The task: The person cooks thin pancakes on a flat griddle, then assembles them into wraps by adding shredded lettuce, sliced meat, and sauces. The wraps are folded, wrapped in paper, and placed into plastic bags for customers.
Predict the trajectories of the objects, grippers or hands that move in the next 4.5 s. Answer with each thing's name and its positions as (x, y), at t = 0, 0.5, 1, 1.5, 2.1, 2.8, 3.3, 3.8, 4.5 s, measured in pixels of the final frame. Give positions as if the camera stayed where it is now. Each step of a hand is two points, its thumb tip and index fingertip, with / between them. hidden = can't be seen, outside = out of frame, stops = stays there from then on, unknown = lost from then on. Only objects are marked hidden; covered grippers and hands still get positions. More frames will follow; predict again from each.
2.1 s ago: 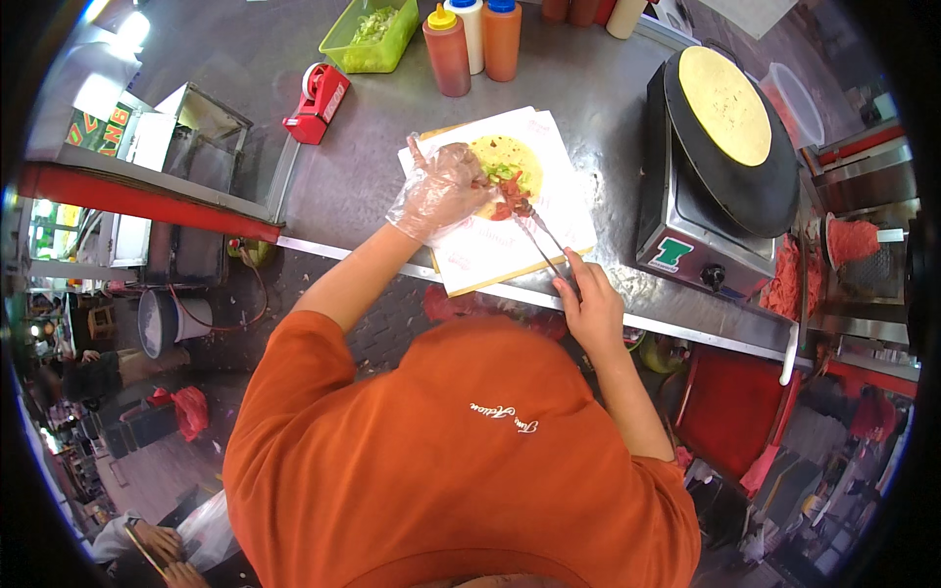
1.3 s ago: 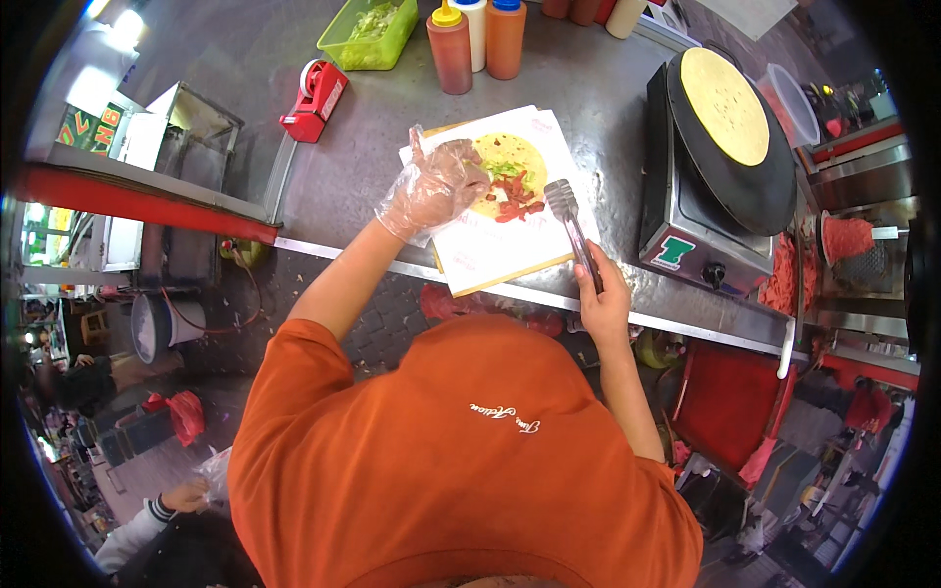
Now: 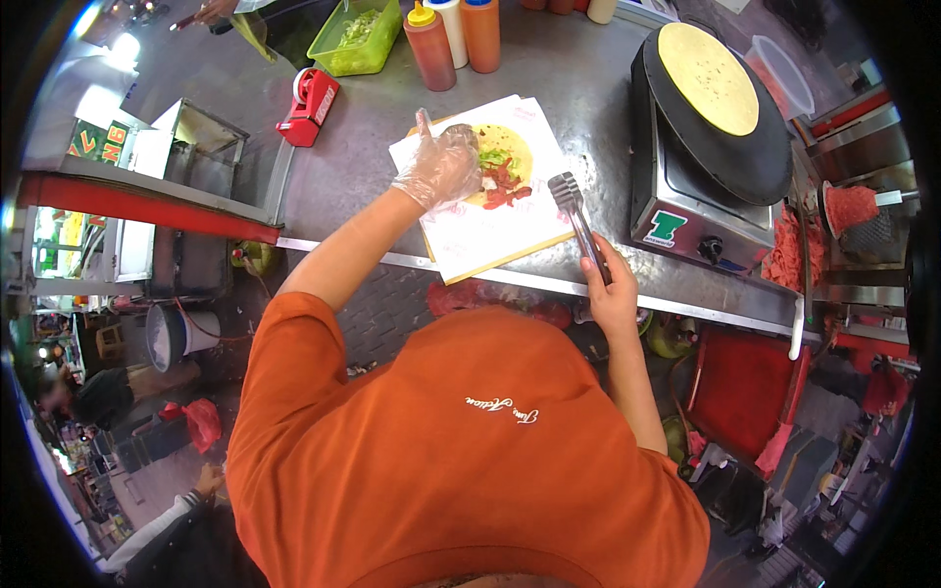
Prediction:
metal tongs: (581, 226) (517, 209) (505, 252) (520, 224) (552, 204) (495, 295) (557, 276) (525, 213) (539, 206)
left hand: (465, 171)/(460, 154) (470, 177)/(469, 171) (477, 174)/(472, 162) (444, 195)/(441, 190) (464, 189)/(460, 185) (438, 285)/(443, 272) (473, 158)/(474, 149) (469, 155)/(465, 149) (461, 199)/(453, 189)
right hand: (585, 260)/(596, 236) (541, 240)/(543, 212) (533, 282)/(532, 248) (539, 257)/(543, 229) (563, 230)/(569, 207) (531, 312)/(521, 288) (576, 307)/(575, 282) (550, 243)/(553, 217) (562, 246)/(568, 216)

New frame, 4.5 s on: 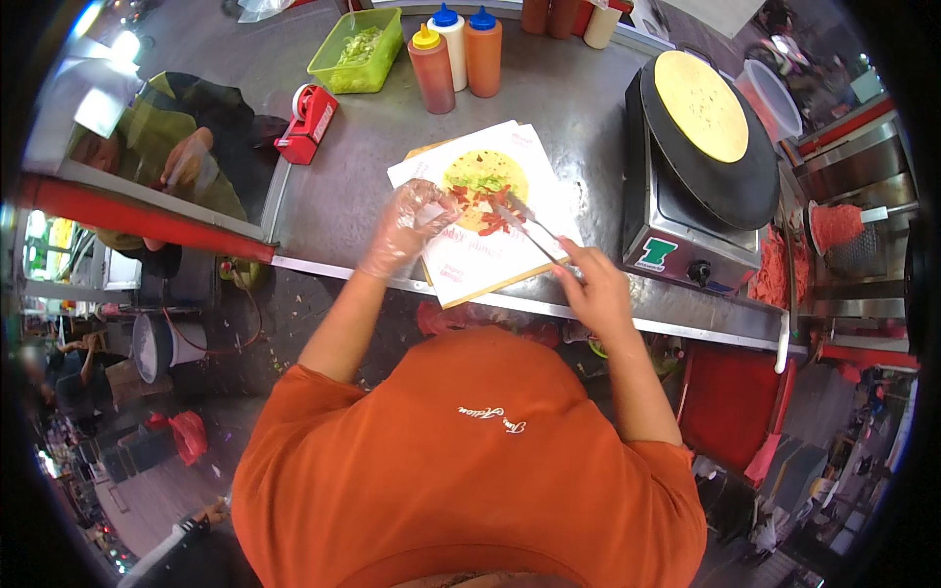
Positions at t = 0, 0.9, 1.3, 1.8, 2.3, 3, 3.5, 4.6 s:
metal tongs: (535, 232) (557, 241) (559, 245) (782, 168) (763, 64) (778, 176) (754, 172) (755, 193)
large thin pancake: (701, 106) (701, 106) (701, 106) (701, 106) (734, 62) (704, 115) stops
left hand: (459, 224)/(451, 214) (483, 238)/(477, 232) (471, 190)/(460, 181) (511, 173)/(496, 172) (543, 340)/(546, 331) (485, 334)/(481, 332) (485, 330)/(479, 329) (494, 345)/(486, 346)
right hand: (557, 271)/(563, 242) (564, 273)/(568, 242) (566, 272)/(577, 246) (791, 191)/(779, 194) (789, 102)/(777, 100) (778, 189)/(776, 177) (749, 185)/(749, 175) (751, 207)/(752, 196)

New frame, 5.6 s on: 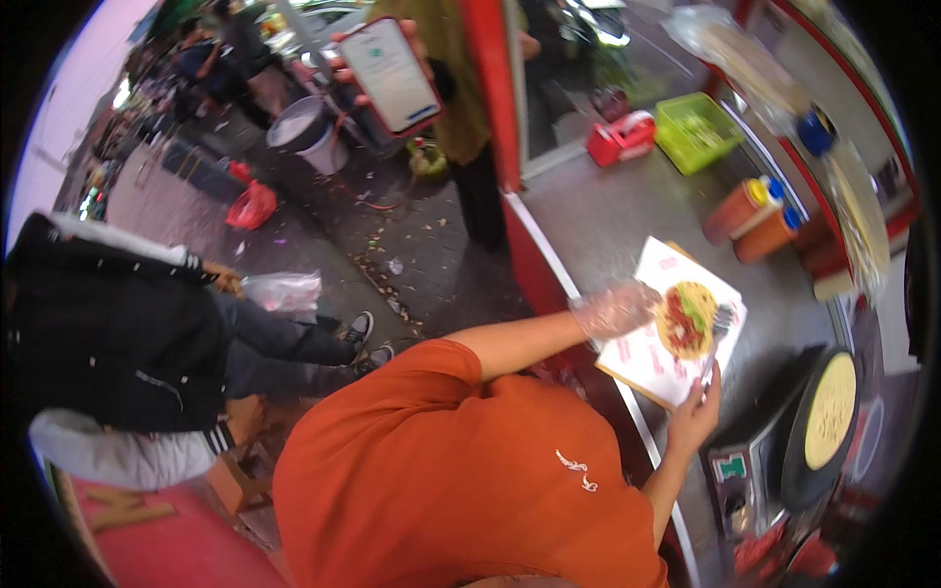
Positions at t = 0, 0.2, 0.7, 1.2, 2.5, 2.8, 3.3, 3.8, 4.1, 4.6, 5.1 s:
metal tongs: (713, 350) (715, 329) (713, 350) (746, 411) (805, 485) (799, 487) (793, 492) (822, 507) (707, 363) (791, 532) (782, 502)
left hand: (650, 319)/(654, 302) (647, 318)/(653, 302) (619, 295)/(623, 284) (655, 347)/(658, 336) (648, 311)/(641, 299) (660, 290)/(654, 277) (623, 261)/(613, 249) (604, 250)/(593, 233) (646, 309)/(649, 300) (638, 304)/(638, 296) (598, 187)/(599, 187)
right hand: (697, 382)/(712, 364) (700, 365)/(714, 348) (693, 385)/(700, 375) (730, 449)/(733, 434) (790, 498)/(798, 486) (782, 504)/(787, 494) (776, 508)/(784, 498) (804, 525)/(815, 514) (698, 407)/(712, 381) (776, 544)/(778, 542) (764, 517)/(763, 519)

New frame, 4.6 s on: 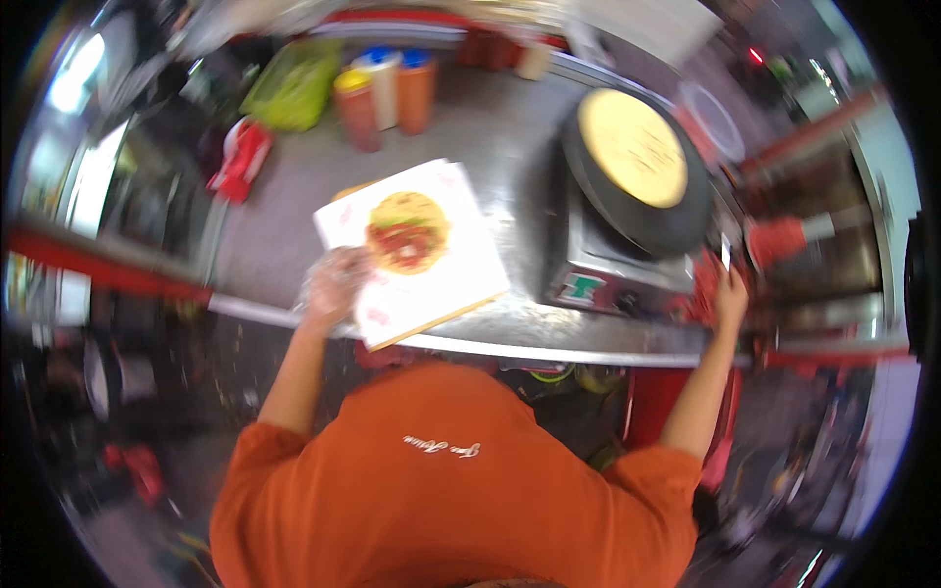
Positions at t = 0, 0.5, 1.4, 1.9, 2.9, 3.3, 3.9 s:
metal tongs: (725, 247) (683, 242) (695, 195) (694, 189) (675, 227) (673, 118) (658, 114)
large thin pancake: (632, 148) (632, 148) (632, 148) (632, 148) (632, 148) (634, 135) (622, 132)
left hand: (365, 264)/(362, 256) (257, 219)/(266, 211) (253, 215)/(258, 206) (259, 232)/(265, 220) (420, 259)/(421, 245) (443, 323)/(439, 312) (522, 353)/(518, 341)
right hand: (721, 268)/(722, 263) (682, 267)/(684, 267) (691, 218)/(686, 212) (687, 202)/(689, 203) (686, 278)/(678, 258) (689, 137)/(686, 150) (680, 133)/(682, 143)

